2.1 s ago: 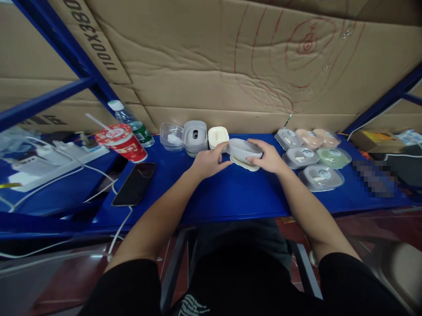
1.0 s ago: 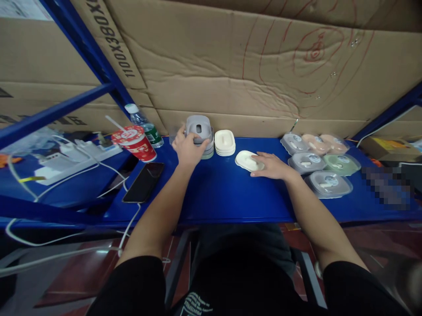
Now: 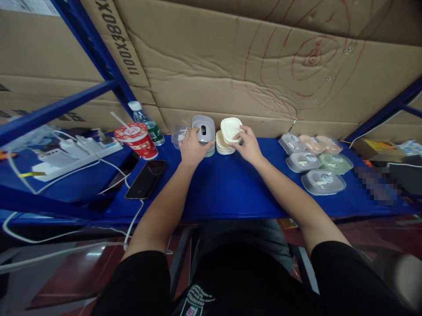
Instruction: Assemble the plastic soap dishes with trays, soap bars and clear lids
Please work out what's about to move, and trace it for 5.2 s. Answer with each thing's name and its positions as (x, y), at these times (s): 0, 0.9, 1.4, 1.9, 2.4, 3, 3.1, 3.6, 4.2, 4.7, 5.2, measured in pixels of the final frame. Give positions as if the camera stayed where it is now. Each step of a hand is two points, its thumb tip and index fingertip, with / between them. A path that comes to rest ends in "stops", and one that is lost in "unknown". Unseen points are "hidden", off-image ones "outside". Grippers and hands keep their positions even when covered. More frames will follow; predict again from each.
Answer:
clear plastic lid: (303, 160) (309, 159) (259, 159) (255, 152) (205, 118) (185, 136) (185, 135) stops
gray slotted soap dish: (303, 162) (310, 162) (259, 161) (256, 163) (256, 163) (256, 163) (256, 163) (256, 163) (245, 160) (245, 161) (246, 156)
left hand: (212, 143)/(200, 129) (215, 144)/(205, 129) (215, 144)/(206, 129) (238, 159)/(240, 146) (186, 126)/(185, 128) (176, 128)/(161, 130) (175, 127)/(165, 130) (177, 135)/(168, 130) (234, 159)/(230, 146) (238, 175)/(237, 148) (229, 160)/(232, 150)
right hand: (230, 145)/(234, 142) (266, 151)/(276, 142) (252, 170)/(255, 147) (248, 167)/(245, 143) (247, 166)/(245, 138) (244, 164)/(243, 146) (244, 164)/(243, 147) (254, 173)/(252, 150) (245, 175)/(244, 151) (245, 175)/(244, 150) (250, 169)/(247, 147)

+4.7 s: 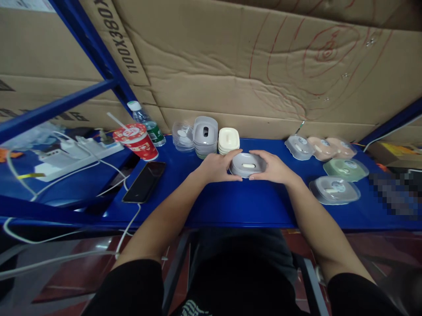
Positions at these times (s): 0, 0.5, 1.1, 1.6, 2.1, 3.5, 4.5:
gray slotted soap dish: (248, 165) (249, 160) (254, 158) (210, 126) (205, 127) stops
cream plastic tray: hidden (246, 176) (246, 176) (246, 176) (246, 173) (230, 136) (228, 135)
clear plastic lid: (334, 189) (334, 189) (334, 189) (334, 189) (334, 189) (334, 189) (344, 190)
gray slotted soap dish: (334, 191) (334, 191) (334, 191) (334, 191) (334, 191) (334, 191) (344, 194)
left hand: (241, 180)/(240, 150) (232, 163)/(235, 153) (244, 178)/(245, 147) (222, 145)/(199, 124) (216, 141)/(197, 123) (218, 142)/(194, 120) (222, 143)/(199, 117)
right hand: (248, 180)/(247, 152) (253, 175)/(251, 149) (269, 145)/(266, 144) (267, 150)/(261, 140) (255, 190)/(246, 166) (222, 144)/(229, 141) (293, 182)/(307, 170)

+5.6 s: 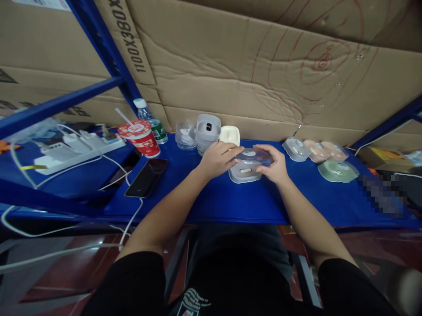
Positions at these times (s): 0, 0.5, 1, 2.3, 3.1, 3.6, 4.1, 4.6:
clear plastic lid: (251, 158) (219, 145) (189, 133) (189, 133) hidden hidden hidden hidden
gray slotted soap dish: (245, 172) (245, 172) (246, 170) (237, 134) (202, 114) (200, 118) (197, 122) (196, 124)
cream plastic tray: hidden hidden hidden (251, 163) (251, 136) (235, 133) (229, 133) hidden
right hand: (256, 172)/(254, 145) (255, 159)/(256, 147) (249, 184)/(247, 156) (254, 167)/(256, 151) (258, 155)/(257, 149) (237, 142)/(236, 136) (225, 141)/(227, 129) (211, 136)/(210, 122)

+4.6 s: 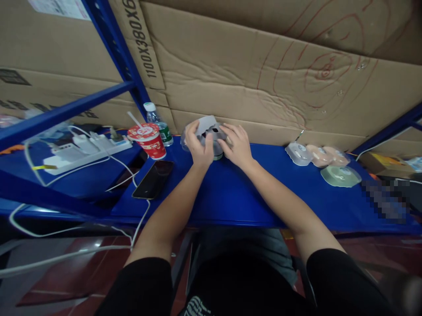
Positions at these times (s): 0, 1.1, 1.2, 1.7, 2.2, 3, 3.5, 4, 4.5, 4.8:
gray slotted soap dish: (206, 128) (199, 118) (209, 116) (223, 127) stops
clear plastic lid: (299, 153) (299, 153) (299, 153) (299, 153) (297, 150) (272, 155) (268, 167) (186, 106) (190, 137) (189, 137)
gray slotted soap dish: (299, 155) (299, 155) (299, 155) (299, 155) (297, 152) (274, 158) (283, 159) (283, 159) (283, 159) (275, 162)
left hand: (210, 133)/(199, 121) (202, 129)/(196, 117) (210, 132)/(205, 120) (227, 140)/(213, 119) (225, 140)/(210, 118) (235, 154)/(232, 140) (252, 175)/(263, 166) (198, 129)/(183, 120) (192, 137)/(182, 118) (195, 130)/(187, 118)
right hand: (218, 140)/(217, 127) (240, 156)/(241, 146) (241, 155)/(241, 146) (241, 156)/(241, 146) (291, 150)/(295, 143) (270, 166)/(275, 152) (281, 151)/(274, 160) (284, 148)/(277, 147) (278, 152)/(273, 149) (266, 167)/(272, 149)

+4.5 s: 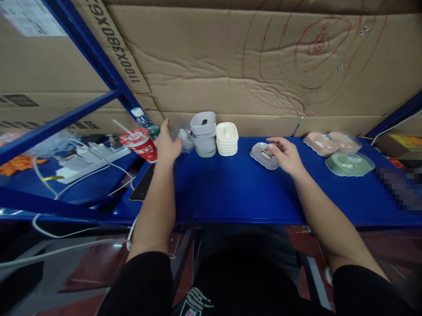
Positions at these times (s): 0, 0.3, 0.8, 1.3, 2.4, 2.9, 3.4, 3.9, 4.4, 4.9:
gray slotted soap dish: (265, 155) (265, 155) (251, 161) (258, 157) (202, 115) stops
cream plastic tray: hidden hidden (245, 179) (245, 179) (239, 180) (237, 121) (228, 131) stops
clear plastic lid: (320, 142) (320, 142) (320, 142) (320, 142) (320, 142) (320, 142) (320, 142) (317, 139) (269, 151) (262, 145)
pink slotted soap dish: (320, 145) (320, 145) (320, 145) (320, 145) (320, 145) (320, 145) (320, 145) (317, 142) (269, 153) (258, 163)
left hand: (182, 138)/(170, 119) (180, 130)/(171, 118) (243, 175)/(242, 150) (246, 178)/(252, 162) (210, 133)/(184, 109) (205, 131)/(184, 117) (210, 136)/(188, 118) (216, 142)/(192, 119) (221, 148)/(205, 127) (225, 149)/(213, 132)
right hand: (268, 144)/(266, 141) (261, 161)/(267, 141) (255, 171)/(252, 159) (287, 137)/(266, 148) (256, 187)/(253, 184) (244, 138)/(245, 134) (237, 145)/(244, 122) (295, 149)/(311, 138) (269, 166)/(270, 145) (264, 161)/(263, 143)

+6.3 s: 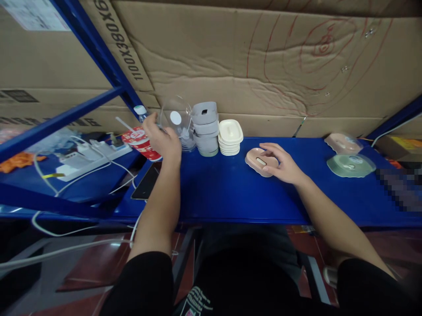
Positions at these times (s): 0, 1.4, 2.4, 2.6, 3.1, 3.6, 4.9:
clear plastic lid: (175, 118) (185, 135) (185, 135) hidden hidden hidden hidden
pink slotted soap dish: (261, 162) (253, 165) (241, 123) (199, 95) (201, 105) stops
cream plastic tray: hidden (256, 177) (256, 177) (256, 177) (252, 177) (259, 158) (232, 126)
left hand: (167, 128)/(158, 113) (244, 183)/(245, 150) (235, 151)/(226, 141) (204, 120)/(190, 114) (208, 122)/(182, 100) (208, 125)/(179, 101) (215, 139)/(192, 116)
right hand: (261, 170)/(258, 146) (260, 175)/(252, 155) (279, 145)/(269, 139) (267, 161)/(261, 154) (266, 190)/(258, 178) (264, 172)/(266, 169) unknown

